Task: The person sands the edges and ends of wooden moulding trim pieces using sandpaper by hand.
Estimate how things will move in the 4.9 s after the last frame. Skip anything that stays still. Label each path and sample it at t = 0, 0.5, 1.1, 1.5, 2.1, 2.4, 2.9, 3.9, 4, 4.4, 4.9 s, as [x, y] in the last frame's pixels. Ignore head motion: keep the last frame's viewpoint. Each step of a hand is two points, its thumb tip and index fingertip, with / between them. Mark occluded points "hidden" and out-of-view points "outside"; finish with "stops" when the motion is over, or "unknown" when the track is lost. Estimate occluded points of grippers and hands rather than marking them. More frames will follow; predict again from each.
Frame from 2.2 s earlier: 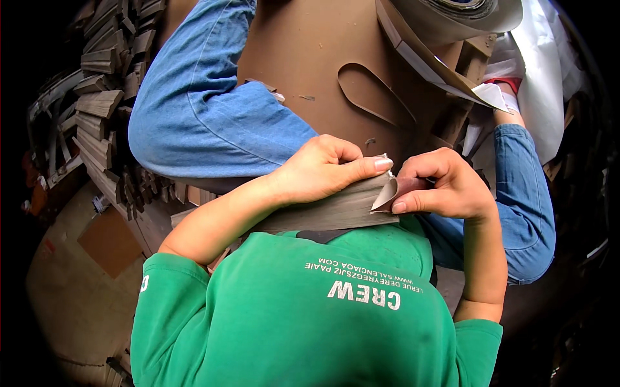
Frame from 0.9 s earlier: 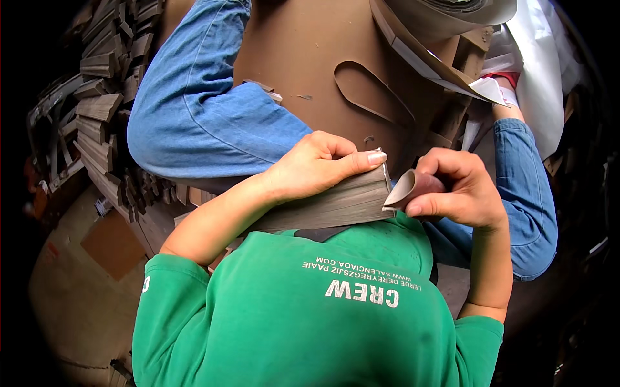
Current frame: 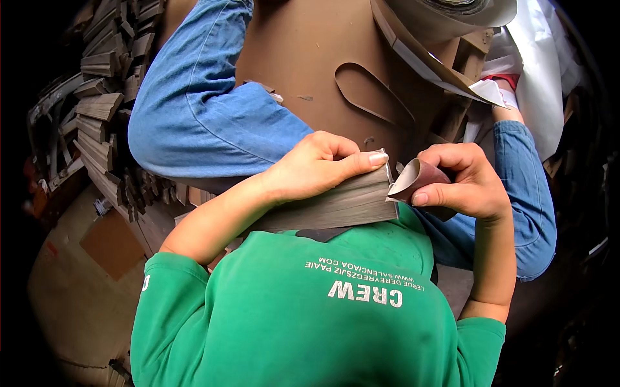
folded reddish sandpaper: [420, 179] [398, 180] [421, 157] [390, 172] [383, 181] [373, 198] [418, 158] [393, 191] [391, 193] [374, 195] [433, 151]
left hand: [380, 157]/[361, 180] [380, 162]/[361, 180] [379, 160]/[360, 183] [380, 164]/[362, 182] [379, 166]/[364, 184] [377, 164]/[361, 187] [376, 163]/[359, 184] [380, 165]/[363, 188] [380, 167]/[363, 188] [373, 168]/[363, 185] [378, 161]/[359, 186]
right hand: [416, 203]/[411, 182] [392, 198]/[395, 184] [417, 181]/[414, 162] [396, 193]/[389, 175] [391, 195]/[386, 178] [389, 197]/[393, 184] [415, 182]/[414, 164] [397, 202]/[392, 188] [396, 203]/[389, 188] [396, 196]/[393, 186] [418, 157]/[423, 145]

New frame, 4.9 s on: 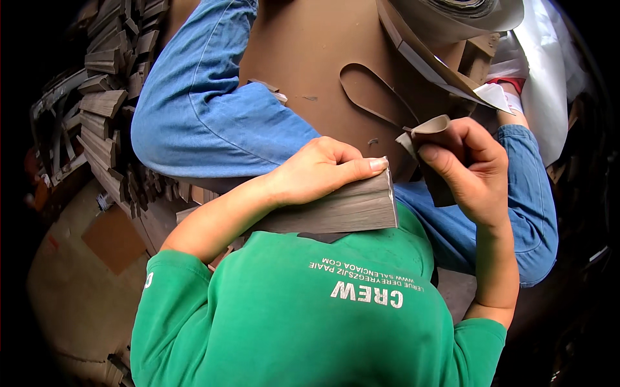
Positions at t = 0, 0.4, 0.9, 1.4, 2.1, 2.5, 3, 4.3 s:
grey wooden moulding piece: [315, 214] [314, 214] [316, 216] [315, 217] [314, 217] [315, 218] [338, 183] [347, 171]
folded reddish sandpaper: [436, 155] [376, 203] [432, 164] [384, 181] [397, 184] [454, 146] [444, 161] [422, 181]
left hand: [380, 164]/[360, 188] [373, 170]/[366, 187] [378, 164]/[362, 187] [373, 170]/[365, 187] [375, 166]/[365, 187] [377, 171]/[364, 187] [365, 202]/[365, 169] [374, 178]/[373, 150]
right hand: [421, 162]/[425, 149] [400, 199]/[397, 187] [416, 157]/[422, 154] [385, 192]/[394, 178] [397, 195]/[397, 184] [445, 128]/[440, 123] [429, 191]/[426, 174] [400, 181]/[408, 176]

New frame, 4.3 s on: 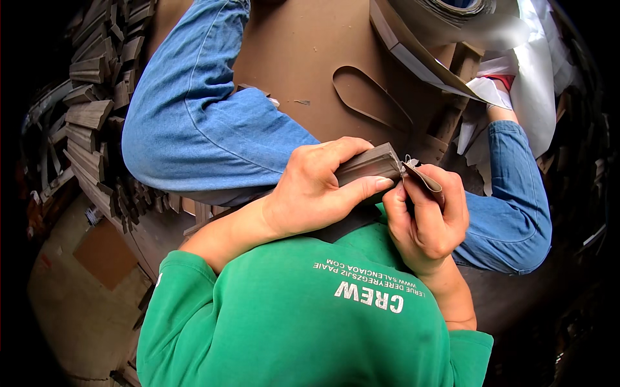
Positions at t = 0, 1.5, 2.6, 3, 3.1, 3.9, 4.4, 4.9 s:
grey wooden moulding piece: [351, 176] [351, 165] [353, 152] [345, 182] [339, 183] [341, 185] [342, 188] [338, 190]
folded reddish sandpaper: [426, 183] [383, 100] stops
left hand: [378, 182]/[376, 154] [371, 180]/[367, 149] [371, 169]/[363, 139] [368, 165]/[369, 133] [362, 160]/[365, 133] [361, 153]/[367, 132] [367, 152]/[370, 137] [361, 153]/[371, 137]
right hand: [403, 183]/[412, 179] [408, 185]/[424, 183] [378, 209]/[391, 216] [428, 169]/[427, 143] [423, 166]/[419, 140] [410, 158]/[421, 163] [399, 165]/[407, 148] [394, 165]/[399, 148]

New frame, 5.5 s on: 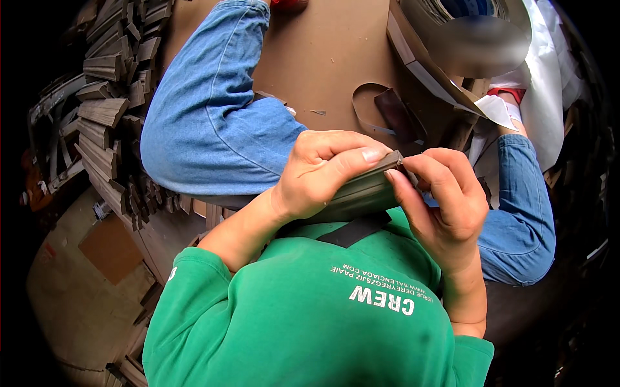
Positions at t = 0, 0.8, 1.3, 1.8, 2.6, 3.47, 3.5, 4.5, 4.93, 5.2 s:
grey wooden moulding piece: [351, 195] [350, 204] [351, 196] [334, 200] [317, 186] [327, 199] [331, 206] [321, 203] [293, 209] [294, 196]
left hand: [374, 165]/[388, 155] [384, 175]/[397, 147] [373, 182]/[380, 140] [374, 199]/[366, 178] [362, 209]/[364, 160] [359, 188]/[348, 132] [354, 188]/[342, 132] [297, 165]/[297, 127] [252, 228]/[239, 213] [269, 230]/[245, 204]
right hand: [402, 175]/[413, 163] [404, 189]/[407, 180] [444, 178]/[442, 170] [437, 178]/[431, 173] [427, 175]/[426, 165] [426, 172]/[426, 166] [424, 172]/[424, 165] [421, 175]/[414, 164] [378, 249]/[365, 182] [344, 218]/[344, 203]

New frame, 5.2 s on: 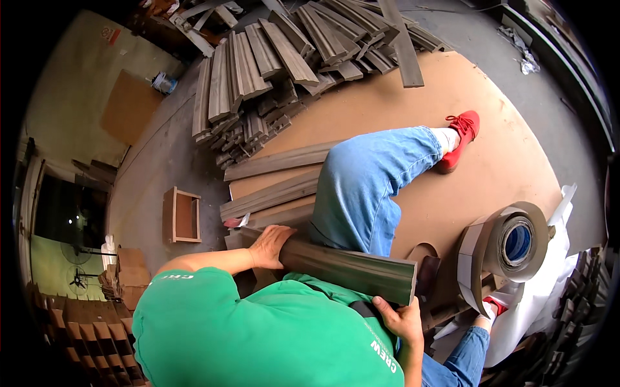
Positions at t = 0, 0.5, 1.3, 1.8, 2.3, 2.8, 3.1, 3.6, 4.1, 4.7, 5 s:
grey wooden moulding piece: [327, 262] [291, 145] [224, 94] [201, 105] stops
left hand: [282, 262]/[294, 231] [277, 212]/[268, 170] [231, 70]/[222, 74] [403, 150]/[404, 153] [439, 142]/[431, 140] [417, 131]/[412, 136] [414, 128]/[411, 133] [414, 130]/[412, 134] [417, 131]/[415, 135] [407, 164]/[410, 160] [289, 178]/[285, 181]
right hand: [373, 301]/[378, 294] [409, 277]/[405, 281] [406, 281]/[409, 278] [422, 268]/[426, 256] [438, 316]/[441, 312] [411, 267]/[423, 267] [411, 266]/[423, 266] [410, 271]/[416, 267] [414, 275]/[417, 270] [414, 291]/[424, 282] [424, 297]/[435, 289]

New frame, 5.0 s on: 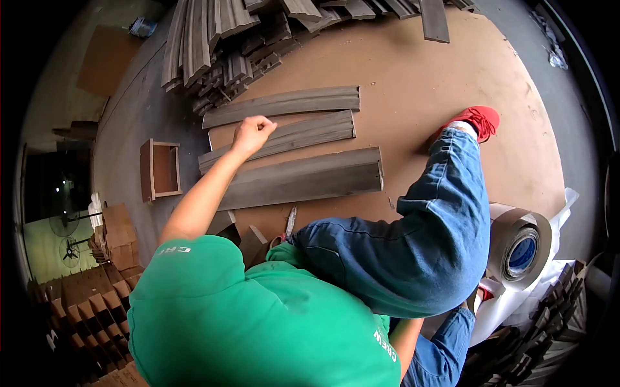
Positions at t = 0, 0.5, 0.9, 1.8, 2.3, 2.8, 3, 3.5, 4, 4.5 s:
folded reddish sandpaper: hidden hidden hidden [466, 332] [452, 325] [449, 323] [446, 318] [446, 318] [442, 317] [441, 323]
grey wooden moulding piece: [294, 180] [295, 180] [305, 176] [398, 278] [428, 315] [433, 316] [429, 312] [428, 311] [422, 305] [432, 310]
left hand: [282, 126]/[276, 129] [323, 205]/[324, 163] [306, 196]/[315, 159] [344, 276]/[380, 274] [438, 300]/[492, 263] [440, 297]/[459, 299] [436, 290]/[453, 297] [427, 296]/[448, 301] [419, 283]/[446, 288] [443, 306]/[434, 279]
right hand: [416, 270]/[428, 263] [420, 277]/[433, 270] [426, 268]/[438, 260] [456, 327]/[474, 307] [439, 308]/[450, 301] [438, 309]/[442, 298] [432, 303]/[438, 292] [430, 305]/[436, 291] [427, 303]/[432, 290] [420, 312]/[430, 299]

